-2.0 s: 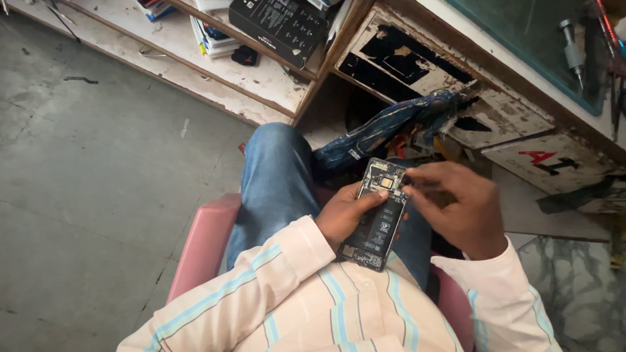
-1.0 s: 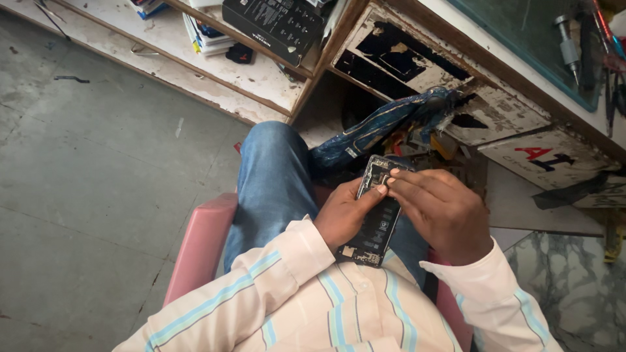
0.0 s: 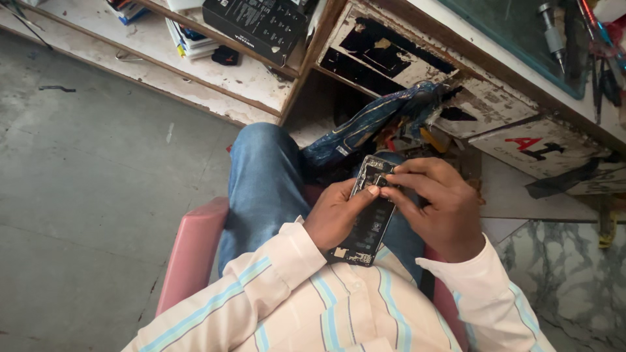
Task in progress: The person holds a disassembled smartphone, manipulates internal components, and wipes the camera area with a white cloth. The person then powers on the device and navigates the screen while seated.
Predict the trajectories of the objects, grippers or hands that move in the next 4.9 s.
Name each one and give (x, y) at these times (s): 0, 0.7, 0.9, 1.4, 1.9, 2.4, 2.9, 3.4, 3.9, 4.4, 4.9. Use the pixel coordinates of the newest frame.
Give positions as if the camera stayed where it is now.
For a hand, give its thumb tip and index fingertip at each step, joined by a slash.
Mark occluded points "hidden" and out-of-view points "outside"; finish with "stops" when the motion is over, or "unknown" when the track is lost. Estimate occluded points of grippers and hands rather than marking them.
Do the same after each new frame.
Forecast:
disassembled smartphone: (366, 210) (369, 213) (370, 213) (376, 213) (387, 218) (388, 220) (385, 221) (383, 221) (382, 221) (382, 222) (374, 216)
left hand: (375, 188)/(387, 196) (380, 192)/(388, 202) (380, 192)/(389, 190) (386, 193)/(394, 193) (392, 204)/(398, 190) (391, 207)/(398, 195) (388, 207)/(397, 197) (389, 209)/(394, 200) (385, 206)/(390, 199) (381, 211)/(391, 197) (375, 194)/(385, 192)
right hand: (387, 190)/(394, 174) (394, 194)/(399, 179) (394, 198)/(399, 179) (399, 200)/(402, 176) (396, 200)/(398, 173) (394, 198)/(397, 175) (389, 197)/(396, 179) (394, 196)/(395, 180) (388, 196)/(391, 178) (386, 200)/(391, 181) (401, 186)/(385, 169)

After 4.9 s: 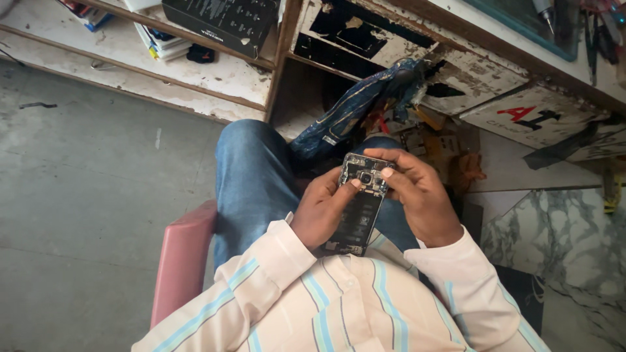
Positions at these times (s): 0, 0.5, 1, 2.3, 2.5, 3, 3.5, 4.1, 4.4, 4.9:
disassembled smartphone: (359, 204) (359, 207) (357, 206) (364, 201) (365, 200) (366, 201) (369, 201) (471, 190) (522, 181) (609, 193)
left hand: (358, 182)/(369, 179) (361, 185)/(370, 181) (359, 184)/(369, 179) (353, 195)/(376, 193) (361, 203)/(375, 197) (365, 207)/(377, 200) (368, 204)/(380, 197) (472, 197)/(478, 193) (514, 185)/(517, 186) (616, 196)/(608, 201)
right hand: (383, 172)/(367, 156) (372, 179)/(366, 161) (375, 178)/(365, 159) (398, 190)/(386, 150) (391, 194)/(388, 150) (386, 192)/(386, 157) (393, 194)/(383, 169) (498, 185)/(484, 160) (561, 180)/(547, 150) outside/(625, 168)

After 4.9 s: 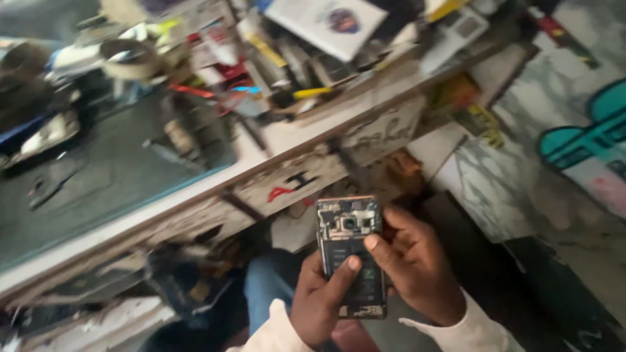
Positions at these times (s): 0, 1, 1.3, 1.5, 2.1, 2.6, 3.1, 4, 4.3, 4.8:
disassembled smartphone: (352, 257) (377, 233) (363, 218) (363, 214) (370, 210) (369, 212) (368, 214) (371, 216) (375, 218) (375, 227)
left hand: (358, 257)/(370, 250) (379, 242)/(386, 232) (365, 223)/(372, 219) (367, 221)/(374, 214) (374, 222)/(378, 220) (375, 224)/(375, 224) (373, 226)/(376, 224) (373, 230)/(379, 227) (375, 233)/(375, 235) (372, 242)/(377, 240)
right hand: (368, 242)/(353, 220) (401, 222)/(388, 198) (390, 212)/(410, 185) (388, 210)/(398, 198) (392, 207)/(400, 199) (389, 211)/(398, 205) (388, 212)/(397, 208) (395, 213)/(394, 186) (396, 215)/(384, 192) (392, 227)/(387, 206)

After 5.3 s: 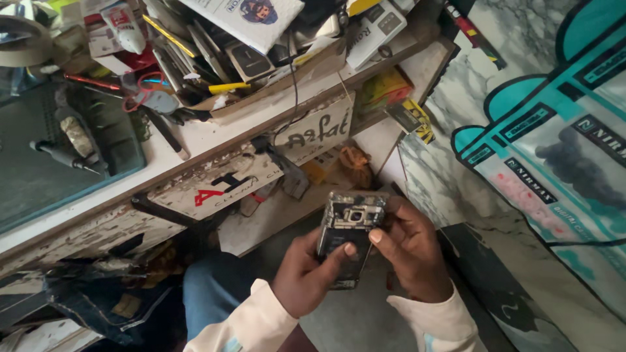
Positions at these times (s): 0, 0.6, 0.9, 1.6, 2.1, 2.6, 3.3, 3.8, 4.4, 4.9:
disassembled smartphone: (347, 239) (351, 234) (350, 235) (347, 239) (348, 242) (339, 233) (326, 236) (257, 284) outside outside
left hand: (350, 248)/(360, 241) (356, 248)/(359, 245) (355, 245)/(361, 239) (353, 246)/(359, 237) (351, 251)/(358, 242) (344, 240)/(349, 228) (333, 241)/(339, 232) (250, 291)/(276, 259) outside/(204, 345) outside
right hand: (375, 234)/(366, 202) (370, 225)/(370, 201) (370, 225)/(364, 200) (365, 228)/(359, 204) (365, 232)/(358, 206) (358, 227)/(368, 219) (344, 229)/(350, 220) (252, 341)/(257, 275) outside outside

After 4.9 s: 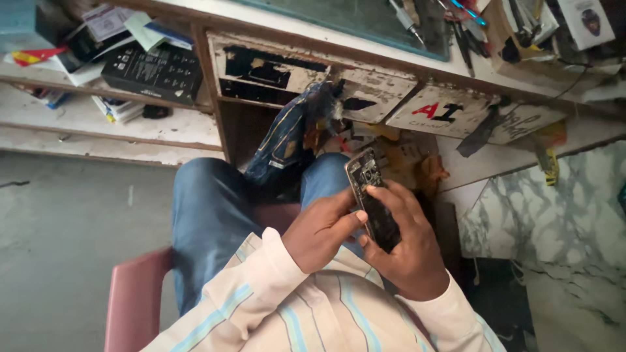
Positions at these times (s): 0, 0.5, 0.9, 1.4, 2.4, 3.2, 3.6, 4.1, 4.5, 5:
left hand: (362, 217)/(378, 198) (366, 208)/(379, 188) (372, 206)/(381, 188) (375, 210)/(382, 186) (386, 228)/(381, 169) (390, 226)/(381, 186) (390, 224)/(380, 188) (390, 224)/(380, 183) (389, 222)/(378, 177) (387, 223)/(378, 175)
right hand: (365, 238)/(372, 186) (376, 233)/(379, 185) (378, 233)/(378, 186) (374, 235)/(380, 187) (383, 247)/(392, 196) (385, 246)/(395, 194) (384, 246)/(394, 195) stops

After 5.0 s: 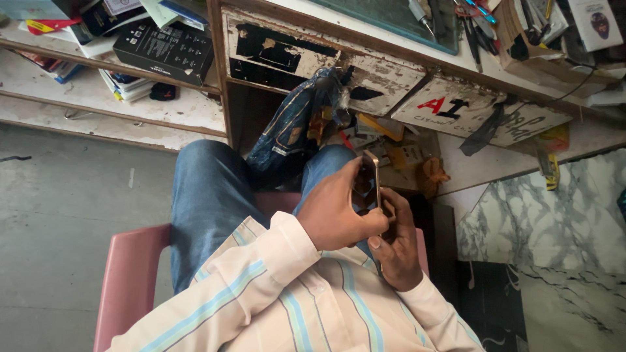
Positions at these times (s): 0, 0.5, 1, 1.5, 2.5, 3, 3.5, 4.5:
disassembled smartphone: (367, 192) (366, 192) (367, 192) (368, 192) (367, 192) (368, 192) (368, 194) (380, 208)
left hand: (379, 216)/(372, 169) (381, 216)/(372, 179) (380, 216)/(372, 176) (380, 218)/(371, 176) (379, 217)/(371, 179) (381, 218)/(371, 177) (380, 218)/(369, 176) (367, 180)/(359, 157)
right hand: (371, 240)/(380, 190) (370, 239)/(381, 189) (371, 240)/(380, 190) (371, 241)/(381, 191) (371, 240)/(381, 191) (372, 241)/(382, 190) (373, 241)/(383, 191) (411, 232)/(362, 202)

